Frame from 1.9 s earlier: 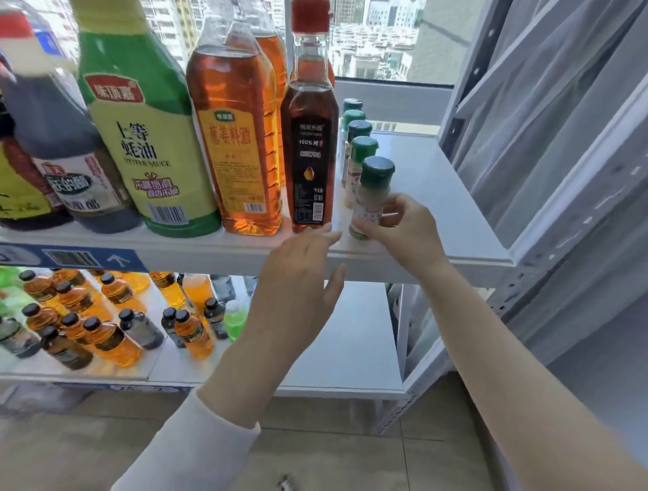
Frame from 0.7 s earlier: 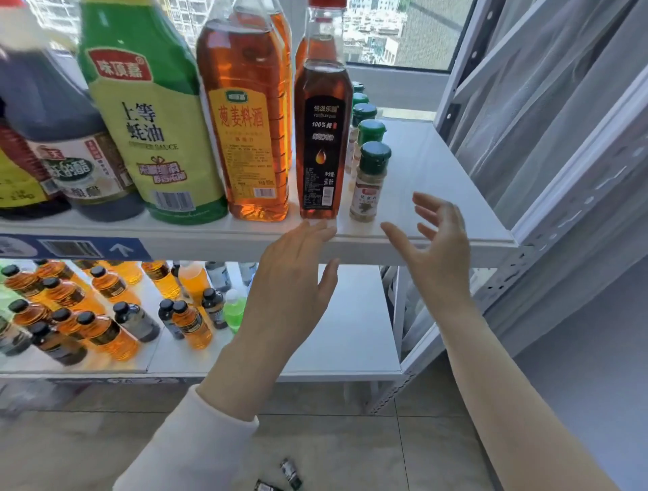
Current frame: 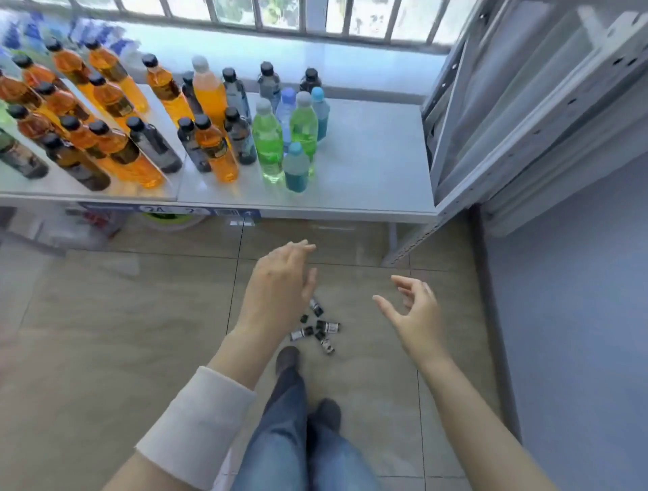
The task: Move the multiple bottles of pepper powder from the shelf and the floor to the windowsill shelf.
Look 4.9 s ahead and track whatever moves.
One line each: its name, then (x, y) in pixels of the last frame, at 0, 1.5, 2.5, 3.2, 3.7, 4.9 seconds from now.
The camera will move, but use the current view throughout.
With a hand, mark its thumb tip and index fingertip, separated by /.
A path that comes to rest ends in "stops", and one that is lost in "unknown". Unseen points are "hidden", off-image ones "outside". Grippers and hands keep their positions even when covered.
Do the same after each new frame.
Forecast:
green-capped jar of orange-brown spice: (328, 326) (328, 326) (333, 323) (404, 295) (542, 247) outside
green-capped jar of brown pepper: (324, 342) (324, 342) (323, 337) (390, 322) (632, 299) outside
left hand: (310, 276)/(309, 254) (328, 341)/(319, 344) (328, 341)/(323, 338) (374, 313)/(365, 304) (471, 260)/(450, 242) outside
right hand: (373, 297)/(388, 280) (337, 325)/(340, 315) (337, 324)/(338, 323) (404, 298)/(395, 299) (546, 254)/(504, 239) outside

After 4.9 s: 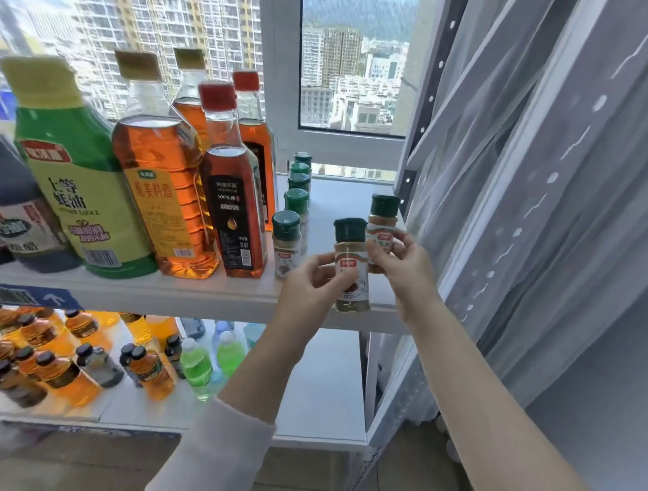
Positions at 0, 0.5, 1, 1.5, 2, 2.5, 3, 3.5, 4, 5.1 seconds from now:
green-capped jar of orange-brown spice: (381, 232) (375, 175) (361, 171) stops
green-capped jar of brown pepper: (351, 265) (365, 215) (358, 208) (355, 207) (361, 203) (374, 196) (366, 189) stops
left hand: (358, 268)/(352, 254) (367, 208)/(365, 208) (358, 200)/(358, 203) (354, 199)/(354, 202) (363, 199)/(355, 195) (367, 202)/(348, 193) (356, 204)/(341, 194) (358, 207)/(344, 196) (361, 227)/(349, 203) outside
right hand: (367, 242)/(378, 229) (370, 184)/(370, 182) (363, 179)/(361, 178) (358, 186)/(371, 175) (357, 167)/(368, 172) (365, 182)/(379, 168) (360, 178)/(376, 161) (361, 179)/(385, 161) (367, 209)/(395, 193) outside

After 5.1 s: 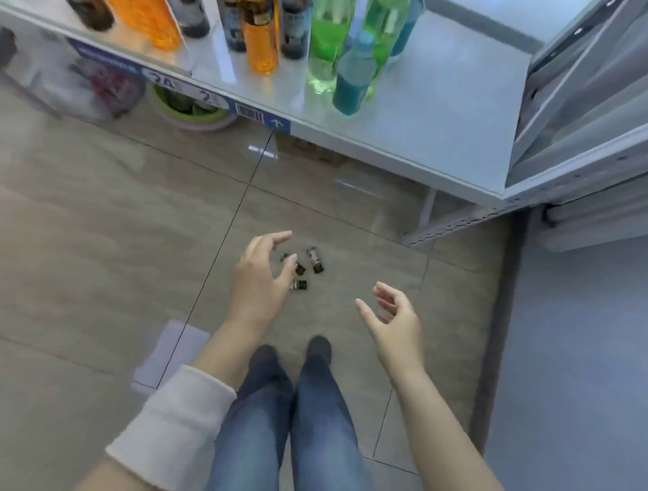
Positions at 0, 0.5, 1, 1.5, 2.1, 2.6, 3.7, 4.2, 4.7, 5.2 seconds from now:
green-capped jar of red chili powder: (295, 265) (295, 265) (293, 266) (296, 267) (300, 240) (366, 183) hidden hidden hidden hidden
green-capped jar of tan pepper: (298, 284) (298, 284) (298, 284) (292, 284) (309, 269) (467, 244) hidden hidden hidden hidden
left hand: (294, 256)/(292, 234) (270, 277)/(269, 264) (287, 266)/(293, 253) (286, 269)/(291, 260) (297, 248)/(296, 241) (351, 197)/(365, 199) unknown
right hand: (355, 302)/(370, 281) (310, 307)/(319, 292) (306, 292)/(305, 276) (301, 294)/(303, 281) (318, 278)/(318, 269) (486, 262)/(478, 246) unknown

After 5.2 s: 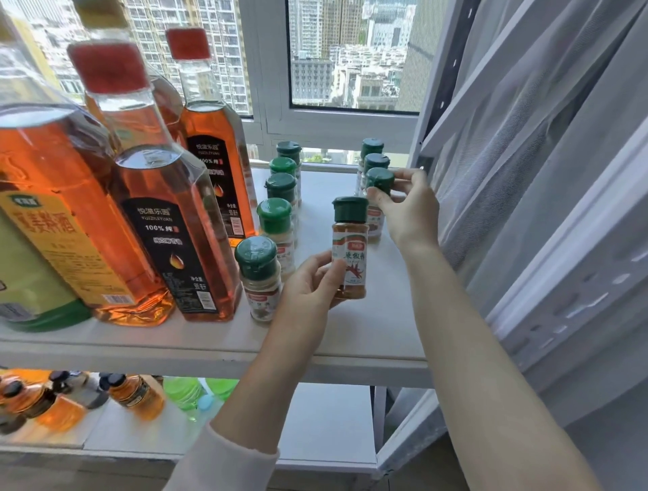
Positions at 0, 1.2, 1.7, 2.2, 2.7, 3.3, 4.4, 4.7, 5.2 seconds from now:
green-capped jar of red chili powder: (349, 248) (386, 238) stops
left hand: (344, 257)/(354, 251) (365, 272)/(346, 231) (350, 295)/(337, 243) (202, 477)/(213, 416) outside outside outside outside outside
right hand: (370, 187)/(391, 172) (371, 222)/(400, 198) (367, 237)/(419, 204) (291, 410)/(327, 376) outside outside outside outside outside

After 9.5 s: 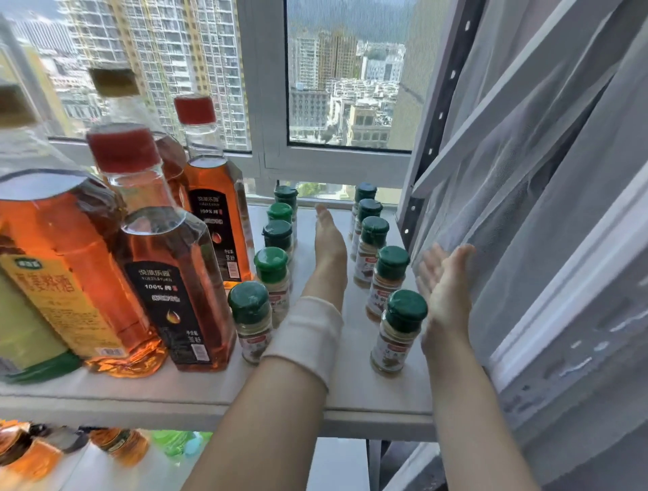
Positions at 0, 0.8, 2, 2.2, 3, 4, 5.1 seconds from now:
spice jar with dark green cap: (287, 198) (287, 198) (287, 198) (287, 198) hidden (284, 196) (338, 207)
left hand: (322, 203)/(320, 217) (350, 202)/(379, 208) (357, 201)/(382, 205) (352, 193)/(356, 199) (316, 144)/(306, 147) (318, 228)/(301, 211) (327, 217)/(309, 192)
right hand: (463, 244)/(428, 239) (463, 258)/(415, 249) (466, 256)/(419, 247) (482, 254)/(431, 239) (345, 123)/(346, 121) (275, 200)/(277, 187) (335, 193)/(337, 181)

